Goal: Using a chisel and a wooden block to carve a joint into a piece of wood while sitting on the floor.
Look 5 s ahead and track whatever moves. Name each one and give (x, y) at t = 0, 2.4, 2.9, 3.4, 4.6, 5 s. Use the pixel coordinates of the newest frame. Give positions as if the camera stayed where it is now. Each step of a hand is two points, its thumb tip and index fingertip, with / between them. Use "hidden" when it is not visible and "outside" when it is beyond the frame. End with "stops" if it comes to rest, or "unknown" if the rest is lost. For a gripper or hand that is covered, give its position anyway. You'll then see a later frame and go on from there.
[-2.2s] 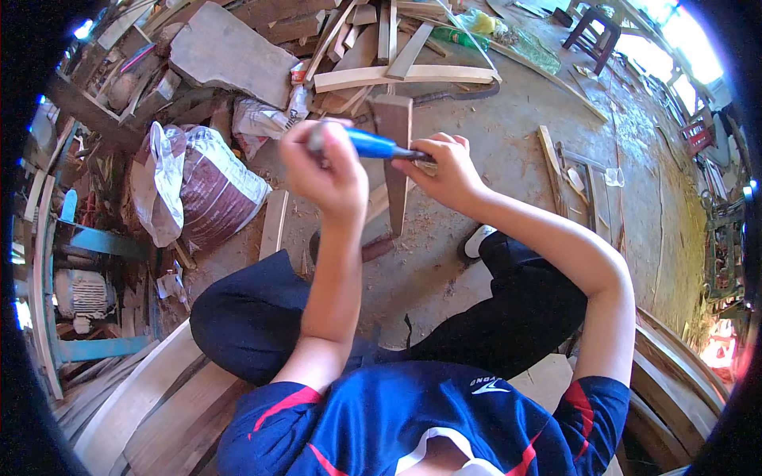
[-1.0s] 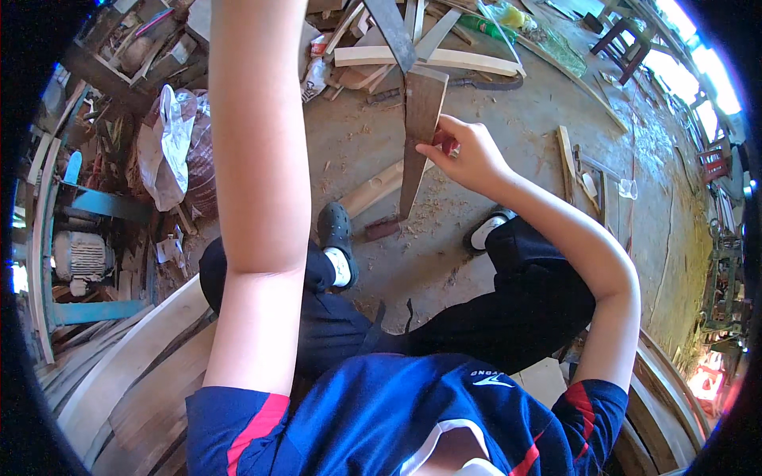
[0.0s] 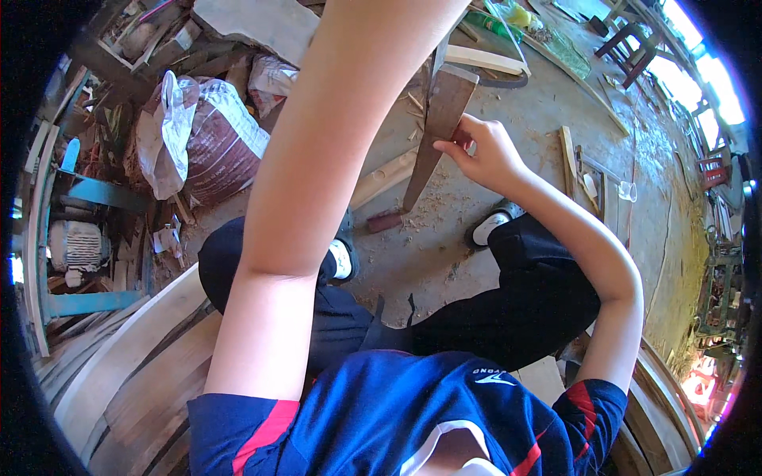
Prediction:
blue-handled chisel: hidden hidden hidden hidden (498, 86) (490, 70)
long dark wooden piece: (436, 133) (495, 103) (499, 104) (495, 111) (491, 116) (488, 123)
right hand: (439, 145)/(447, 134) (526, 76)/(534, 58) (531, 75)/(543, 57) (525, 86)/(536, 66) (527, 86)/(535, 65) (512, 96)/(524, 75)

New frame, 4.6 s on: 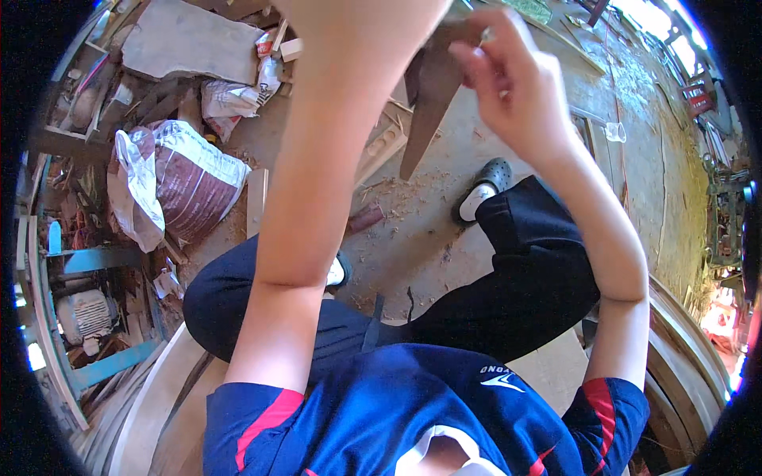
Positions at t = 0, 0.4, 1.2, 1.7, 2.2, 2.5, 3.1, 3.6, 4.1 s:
blue-handled chisel: (414, 71) (402, 51) (382, 20) (409, 52) (411, 40) (424, 36) (429, 28) (434, 21) outside
long dark wooden piece: (433, 98) (431, 106) (435, 99) (436, 103) (446, 101) (448, 100) (446, 113) (448, 105) (461, 101)
right hand: (469, 51)/(474, 23) (455, 66)/(463, 38) (447, 69)/(461, 45) (451, 74)/(464, 53) (460, 75)/(480, 60) (462, 69)/(477, 51) (440, 65)/(460, 51) (446, 73)/(471, 67) (463, 69)/(492, 71)

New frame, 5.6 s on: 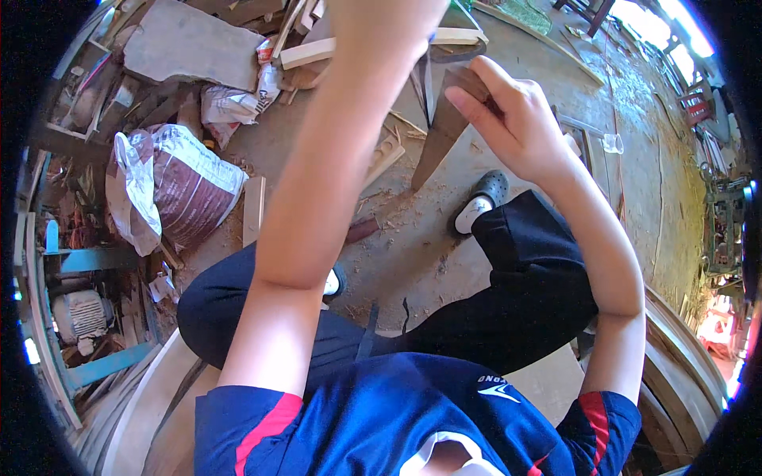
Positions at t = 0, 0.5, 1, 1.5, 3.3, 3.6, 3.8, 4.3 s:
blue-handled chisel: (425, 54) (431, 30) (430, 66) (440, 78) (445, 85) (435, 26) (445, 32) (435, 64)
long dark wooden piece: (448, 123) (461, 121) (456, 120) (461, 122) (460, 117) (460, 117) (464, 118) (454, 125)
right hand: (458, 97)/(480, 87) (472, 93)/(497, 89) (471, 94)/(493, 88) (471, 102)/(490, 91) (463, 83)/(478, 73) (468, 83)/(486, 73) (467, 83)/(486, 72) (458, 87)/(470, 68)

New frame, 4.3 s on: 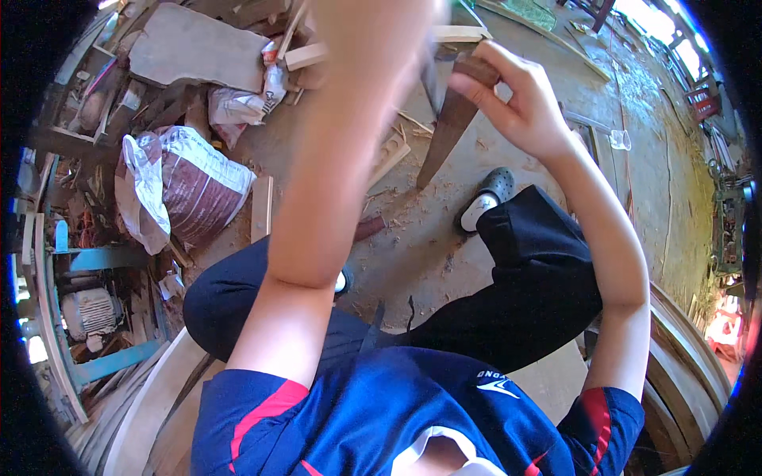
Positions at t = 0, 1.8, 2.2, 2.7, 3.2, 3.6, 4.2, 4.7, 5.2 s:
blue-handled chisel: (427, 62) (417, 38) (405, 50) (417, 74) (412, 61) (423, 53) (420, 75) (423, 4) outside
long dark wooden piece: (452, 121) (474, 114) (471, 116) (463, 116) (470, 119) (469, 118) (461, 118) (454, 123) (447, 127)
left hand: outside outside outside outside/(375, 1) outside/(363, 5) outside outside/(367, 6) outside/(463, 11) outside
right hand: (455, 85)/(468, 66) (472, 81)/(491, 73) (476, 82)/(495, 78) (473, 80)/(497, 81) (472, 86)/(497, 86) (468, 94)/(487, 86) (460, 95)/(482, 80) (450, 93)/(455, 65) (430, 93)/(429, 63)

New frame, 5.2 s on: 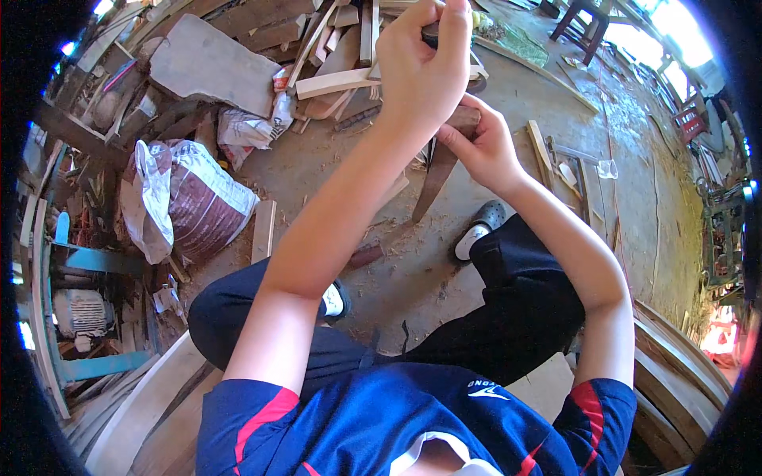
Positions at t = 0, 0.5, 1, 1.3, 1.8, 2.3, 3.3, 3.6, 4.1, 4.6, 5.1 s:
blue-handled chisel: (433, 40) (465, 91) (473, 103) (446, 104) (433, 94) (420, 94) (429, 102) (430, 103) (429, 116) stops
light wooden block with round marks: (394, 188) (394, 188) (351, 177) (296, 47) (250, 41) (170, 90) (333, 93) (281, 71) (359, 107) (338, 104) (305, 91)
left hand: outside/(449, 30) (352, 201)/(329, 195) (349, 225)/(326, 201) (289, 148)/(267, 122) (214, 131)/(217, 80) (198, 142)/(210, 86) (288, 167)/(268, 119) (270, 148)/(265, 100) (307, 183)/(288, 134) (297, 197)/(275, 120) (297, 194)/(277, 117)
right hand: (431, 127)/(430, 100) (449, 112)/(446, 95) (447, 115)/(448, 100) (430, 119)/(429, 103) (424, 115)/(425, 101) (414, 122)/(414, 111) (420, 128)/(423, 114) stops

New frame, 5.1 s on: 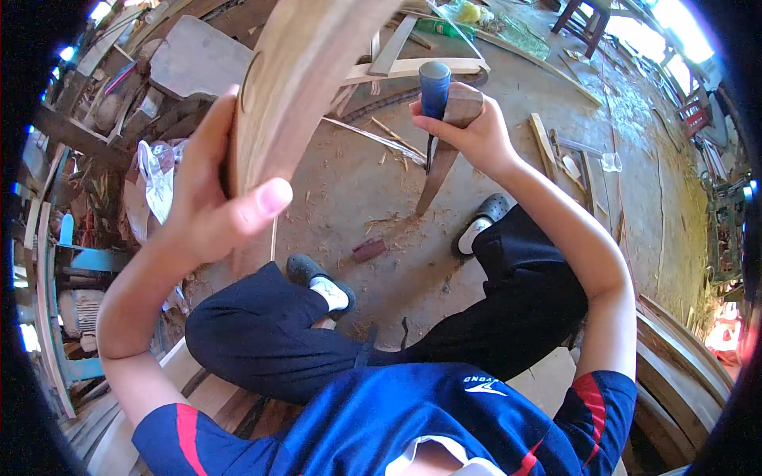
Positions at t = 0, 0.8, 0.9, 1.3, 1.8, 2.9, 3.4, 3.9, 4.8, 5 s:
blue-handled chisel: (433, 109) (430, 118) (432, 114) (430, 111) (434, 112) (428, 219) (428, 219) (428, 219) (416, 231) (411, 235)
long dark wooden piece: (444, 155) (442, 155) (443, 154) (443, 152) (446, 153) (454, 144) (467, 139) (471, 139) (454, 135) (452, 134)
light wooden block with round marks: (292, 89) (323, 100) (323, 98) (311, 88) (281, 75) (329, 153) (347, 199) stops
left hand: (293, 190)/(274, 115) (294, 200)/(268, 146) (293, 199)/(267, 147) (293, 189)/(255, 142) (289, 166)/(244, 123) (328, 183)/(296, 172) (358, 226)/(334, 226) (420, 238)/(423, 223) (433, 243)/(437, 239) (433, 245)/(435, 240)
right hand: (420, 124)/(425, 106) (427, 137)/(417, 109) (428, 133)/(419, 108) (425, 129)/(420, 107) (429, 129)/(423, 107) (444, 112)/(441, 105) (476, 108)/(483, 94) (500, 108)/(508, 86) (466, 110)/(480, 96) (467, 97)/(481, 82)

